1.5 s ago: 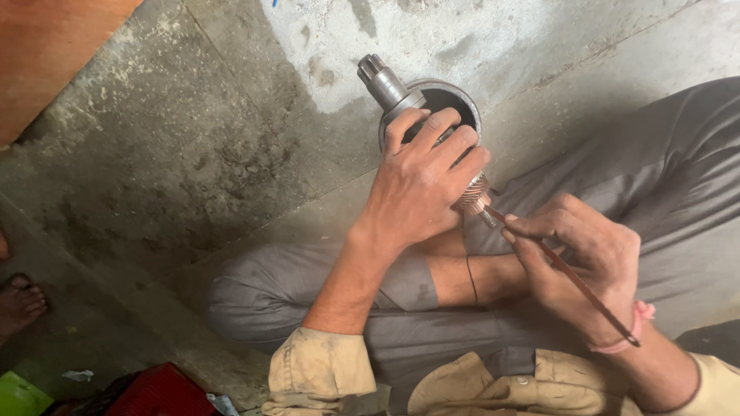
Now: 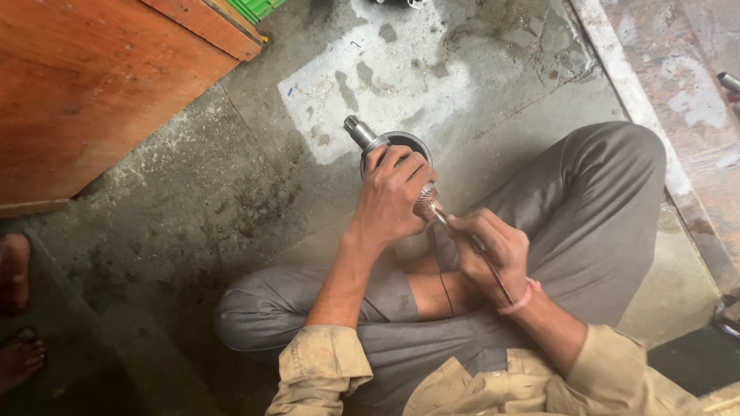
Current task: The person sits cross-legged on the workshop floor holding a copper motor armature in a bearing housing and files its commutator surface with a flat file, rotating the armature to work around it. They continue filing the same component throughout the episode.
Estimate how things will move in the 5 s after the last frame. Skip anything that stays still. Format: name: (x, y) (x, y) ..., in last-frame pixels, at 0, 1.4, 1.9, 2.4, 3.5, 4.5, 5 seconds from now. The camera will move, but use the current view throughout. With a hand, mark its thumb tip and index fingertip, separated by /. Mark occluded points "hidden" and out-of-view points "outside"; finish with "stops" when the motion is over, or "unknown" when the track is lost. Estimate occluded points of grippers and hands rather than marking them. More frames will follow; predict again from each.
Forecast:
motor armature with copper commutator: (393, 171) (390, 170) (386, 169) (385, 171) (386, 169) (380, 159) (378, 161)
thin red flat file blade: (476, 250) (467, 249) (464, 244) (467, 244) (478, 220) (488, 214) (489, 211)
left hand: (429, 200)/(431, 181) (424, 199)/(428, 175) (417, 197)/(422, 170) (417, 198)/(422, 169) (425, 182)/(425, 166) (426, 172)/(426, 160) (427, 182)/(423, 163)
right hand: (453, 224)/(455, 224) (437, 227)/(444, 222) (438, 228)/(445, 222) (438, 228)/(446, 224) (450, 209)/(463, 207) (459, 205)/(468, 203) (460, 203)/(466, 202)

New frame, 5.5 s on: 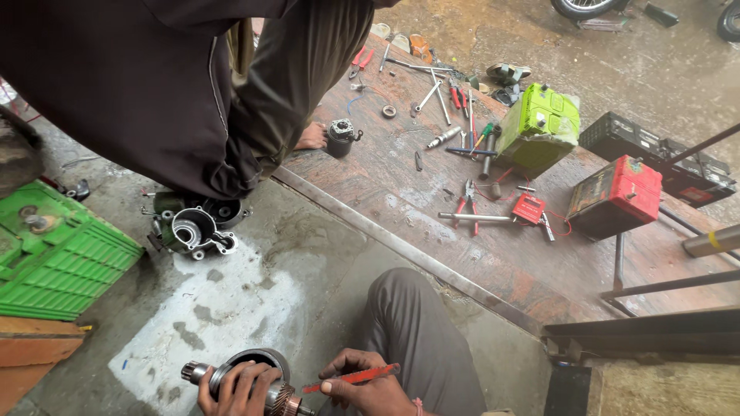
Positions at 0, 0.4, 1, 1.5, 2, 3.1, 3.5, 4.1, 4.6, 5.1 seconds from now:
motor armature with copper commutator: (247, 392) (248, 392) (249, 383) (236, 407) outside (240, 394) stops
thin red flat file blade: (351, 378) (348, 379) hidden hidden hidden (355, 383) (365, 397) (364, 398) (357, 407) outside
left hand: (279, 383)/(277, 368) (291, 393)/(276, 370) (272, 371)/(246, 339) (20, 411)/(28, 360) outside (266, 369)/(266, 370) (272, 370)/(270, 370) (271, 368)/(271, 371) (271, 371)/(271, 373) (270, 375)/(270, 376)
right hand: (323, 386)/(328, 382) (326, 384)/(327, 382) (499, 164)/(502, 160) (492, 117)/(480, 112) (502, 155)/(474, 150) (330, 392)/(334, 383) (340, 400)/(350, 391) (340, 401)/(346, 394) (333, 401)/(340, 398) (332, 407)/(343, 406)

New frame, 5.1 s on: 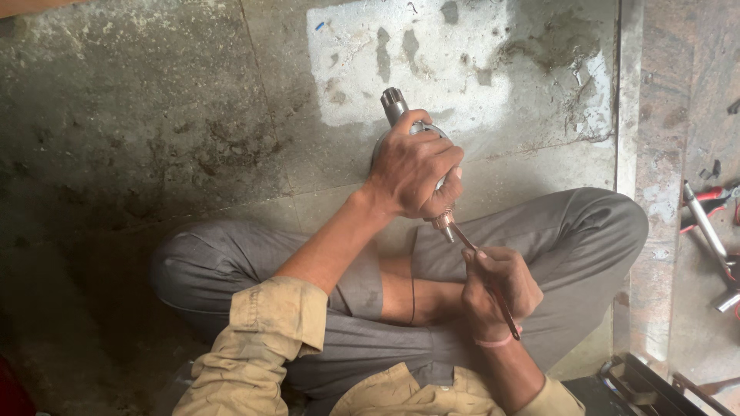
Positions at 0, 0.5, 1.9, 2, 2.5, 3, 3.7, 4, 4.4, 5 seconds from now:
thin red flat file blade: (486, 277) (471, 270) (481, 271) (483, 276) (475, 269) (458, 253) (478, 275) (487, 289) (496, 277) (481, 276)
right hand: (468, 248)/(483, 260) (462, 238)/(473, 254) (465, 246)/(479, 253) (465, 247)/(478, 255) (464, 248)/(475, 255) (448, 239)/(463, 250) (460, 253)/(471, 259) (462, 255)/(474, 257) (467, 251)/(488, 254) (461, 247)/(480, 261)

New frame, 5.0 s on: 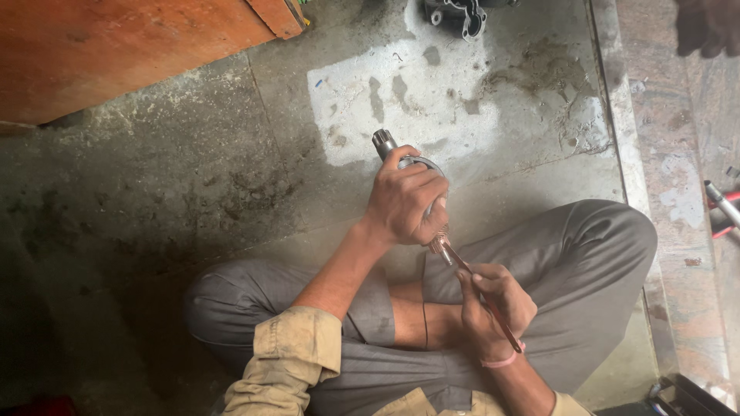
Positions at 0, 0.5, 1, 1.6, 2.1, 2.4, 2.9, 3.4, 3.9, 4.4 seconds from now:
right hand: (461, 268)/(479, 281) (461, 269)/(479, 282) (463, 269)/(479, 282) (461, 269)/(479, 280) (461, 268)/(479, 284) (460, 270)/(478, 283) (461, 270)/(473, 284) (454, 267)/(466, 287) (460, 267)/(474, 284) (457, 271)/(465, 286)

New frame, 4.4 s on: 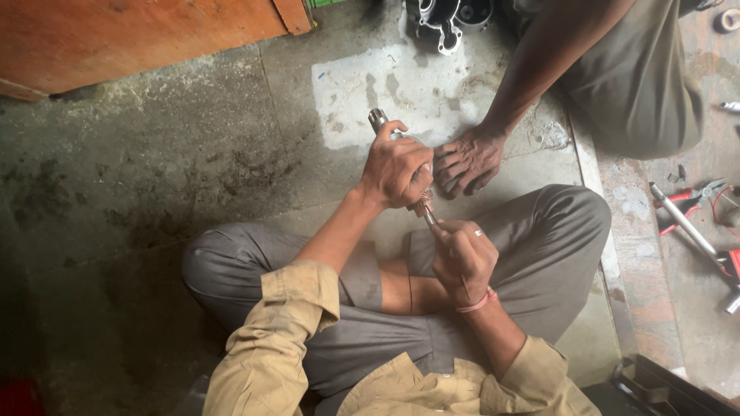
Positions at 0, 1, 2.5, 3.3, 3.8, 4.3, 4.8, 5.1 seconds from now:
thin red flat file blade: (452, 253) (459, 249) (457, 252) (491, 252) (487, 246) (471, 251) (466, 249) (462, 246)
right hand: (440, 227)/(448, 237) (444, 230)/(454, 241) (443, 231)/(456, 240) (460, 235)/(482, 230) (457, 232)/(470, 231) (449, 227)/(461, 231) (446, 228)/(457, 233) (442, 226)/(451, 228)

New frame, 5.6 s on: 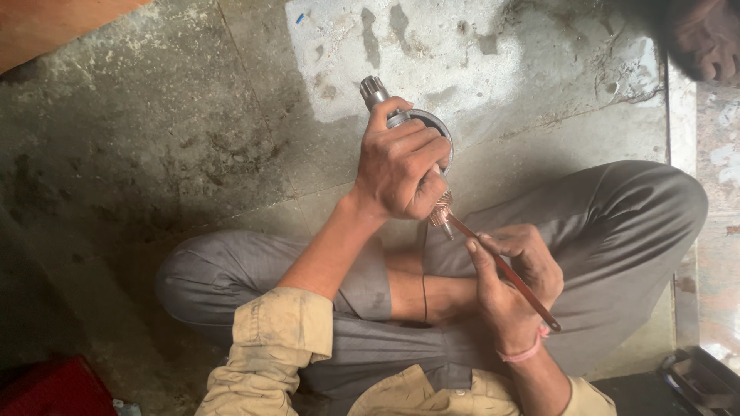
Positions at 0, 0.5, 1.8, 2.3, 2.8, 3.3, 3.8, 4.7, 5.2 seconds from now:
thin red flat file blade: (503, 270) (483, 264) (488, 274) (485, 274) (495, 258) (492, 268) (488, 271) (517, 255) (512, 261)

